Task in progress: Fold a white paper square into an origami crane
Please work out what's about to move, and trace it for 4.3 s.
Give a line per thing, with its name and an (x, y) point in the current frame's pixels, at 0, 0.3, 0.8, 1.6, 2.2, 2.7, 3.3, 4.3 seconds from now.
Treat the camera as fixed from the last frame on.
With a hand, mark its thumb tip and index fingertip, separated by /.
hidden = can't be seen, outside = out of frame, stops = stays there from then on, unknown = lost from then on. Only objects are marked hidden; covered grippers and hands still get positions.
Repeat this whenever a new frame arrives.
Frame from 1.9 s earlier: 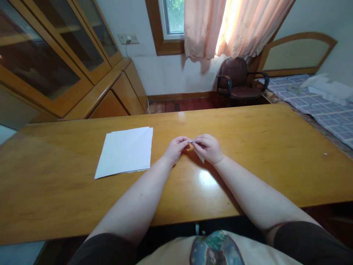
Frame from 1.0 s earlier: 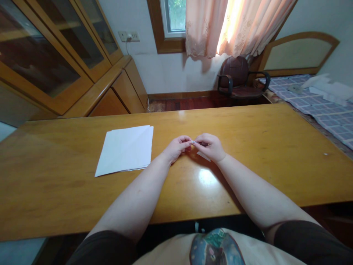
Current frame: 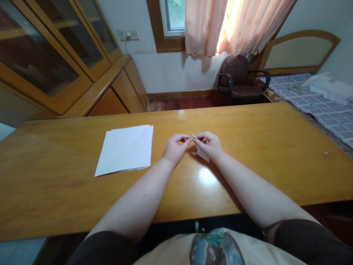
right hand: (193, 140)/(194, 141) (193, 140)/(194, 141) (193, 139)/(193, 140) (194, 138)/(194, 139) (195, 137)/(197, 140) (193, 138)/(195, 141) (193, 139)/(193, 142) (198, 134)/(198, 138)

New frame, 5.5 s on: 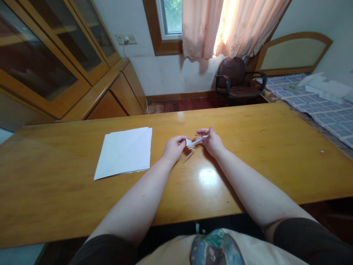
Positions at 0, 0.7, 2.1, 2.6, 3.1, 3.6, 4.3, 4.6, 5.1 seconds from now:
left hand: (186, 142)/(190, 140) (185, 145)/(190, 144) (193, 146)/(191, 139) (191, 145)/(191, 141) (191, 143)/(190, 143) (189, 140)/(189, 139) stops
right hand: (210, 126)/(198, 132) (196, 135)/(196, 140) (197, 135)/(198, 135) (194, 139)/(195, 139) (198, 135)/(198, 137) (194, 140)/(196, 137) (200, 134)/(197, 134) (198, 135)/(197, 132) (199, 133)/(199, 133)

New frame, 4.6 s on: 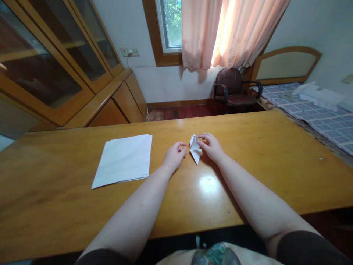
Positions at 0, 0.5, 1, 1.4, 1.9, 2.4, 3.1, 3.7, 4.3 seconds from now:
white origami paper crane: (195, 149) (194, 145) (194, 144) (195, 147) (192, 145) (192, 146) (191, 144) (188, 141) (189, 141)
right hand: (198, 142)/(196, 140) (198, 141)/(199, 140) (198, 142)/(197, 142) (198, 143)/(196, 144) (195, 146)/(193, 143) (195, 147)/(193, 146) (196, 143)/(196, 146) (193, 147)/(193, 151) (195, 145)/(195, 148)

